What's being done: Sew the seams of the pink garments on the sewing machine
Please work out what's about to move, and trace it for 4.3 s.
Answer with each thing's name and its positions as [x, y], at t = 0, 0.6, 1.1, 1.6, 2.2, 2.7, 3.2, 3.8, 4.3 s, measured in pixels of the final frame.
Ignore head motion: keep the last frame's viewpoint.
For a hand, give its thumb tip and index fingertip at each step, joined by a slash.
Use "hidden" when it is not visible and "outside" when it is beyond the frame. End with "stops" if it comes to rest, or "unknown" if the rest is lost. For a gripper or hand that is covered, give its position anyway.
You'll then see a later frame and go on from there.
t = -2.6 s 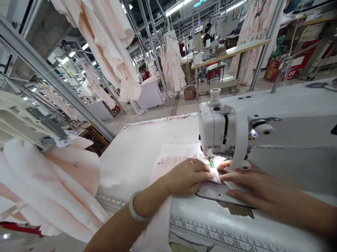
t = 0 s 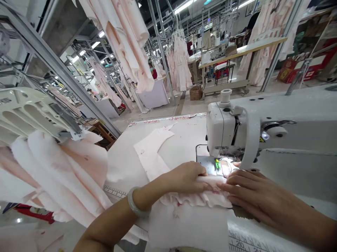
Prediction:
small pink ruffled garment piece: [179, 200] [180, 199] [182, 193] [182, 193] [185, 190] [186, 190] [186, 183] [187, 177] [186, 201]
left hand: [214, 193]/[203, 187] [209, 180]/[211, 178] [207, 177]/[217, 175] [206, 176]/[217, 175] [209, 175]/[216, 174] [211, 177]/[217, 175] [201, 169]/[214, 165] [166, 148]/[165, 146] outside
right hand: [230, 198]/[213, 188] [227, 193]/[213, 189] [230, 188]/[212, 176] [232, 188]/[218, 185] [231, 183]/[221, 177] [232, 185]/[216, 175] [234, 181]/[225, 174] [233, 181]/[225, 177] [222, 226]/[204, 198]

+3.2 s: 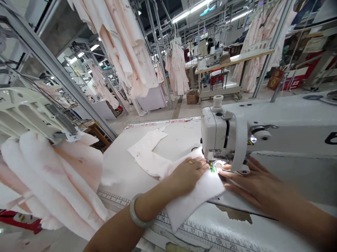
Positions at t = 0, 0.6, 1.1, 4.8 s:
small pink ruffled garment piece: [182, 185] [182, 180] [181, 204] outside
large pink garment panel: [66, 178] [66, 178] [66, 178] [135, 192]
left hand: [196, 172]/[209, 167] [162, 151]/[161, 148] outside [173, 180]/[176, 174]
right hand: [227, 183]/[219, 176] [227, 183]/[219, 180] [215, 228]/[198, 201] [161, 198]/[166, 188]

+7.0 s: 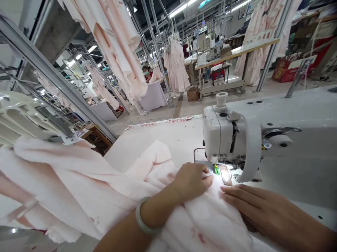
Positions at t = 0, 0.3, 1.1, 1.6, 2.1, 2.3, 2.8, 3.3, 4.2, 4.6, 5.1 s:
large pink garment panel: [153, 193] [154, 190] [154, 193] [154, 192] [155, 191] [156, 190] [150, 199] [148, 197] [138, 193] stops
left hand: [211, 178]/[206, 184] [211, 179]/[209, 180] [210, 175]/[208, 177] [207, 173]/[207, 174] [206, 170]/[206, 172] [208, 169]/[208, 171] [211, 199]/[217, 203] [217, 215]/[226, 215] [200, 186]/[202, 184] [205, 190]/[211, 185] [214, 202]/[215, 206]
right hand: [240, 205]/[218, 196] [232, 202]/[216, 189] [231, 201]/[215, 188] [238, 195]/[216, 186] [233, 195]/[212, 179] [236, 197]/[225, 186] outside unknown

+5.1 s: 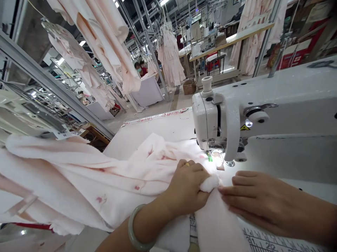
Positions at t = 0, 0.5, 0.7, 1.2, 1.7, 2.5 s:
small pink ruffled garment piece: [219, 224] [221, 226] [220, 226] [220, 226] [219, 210] [224, 233]
large pink garment panel: [137, 183] [138, 183] [137, 183] [137, 182] [137, 174] [138, 177]
left hand: [207, 186]/[208, 189] [209, 194]/[214, 190] [206, 196]/[216, 189] [207, 198]/[216, 188] [203, 178]/[212, 172] [212, 187]/[218, 177]
right hand: [230, 201]/[222, 206] [230, 198]/[230, 204] [228, 180]/[228, 184] [224, 185]/[222, 191] [227, 175]/[217, 174] [230, 202]/[213, 202]

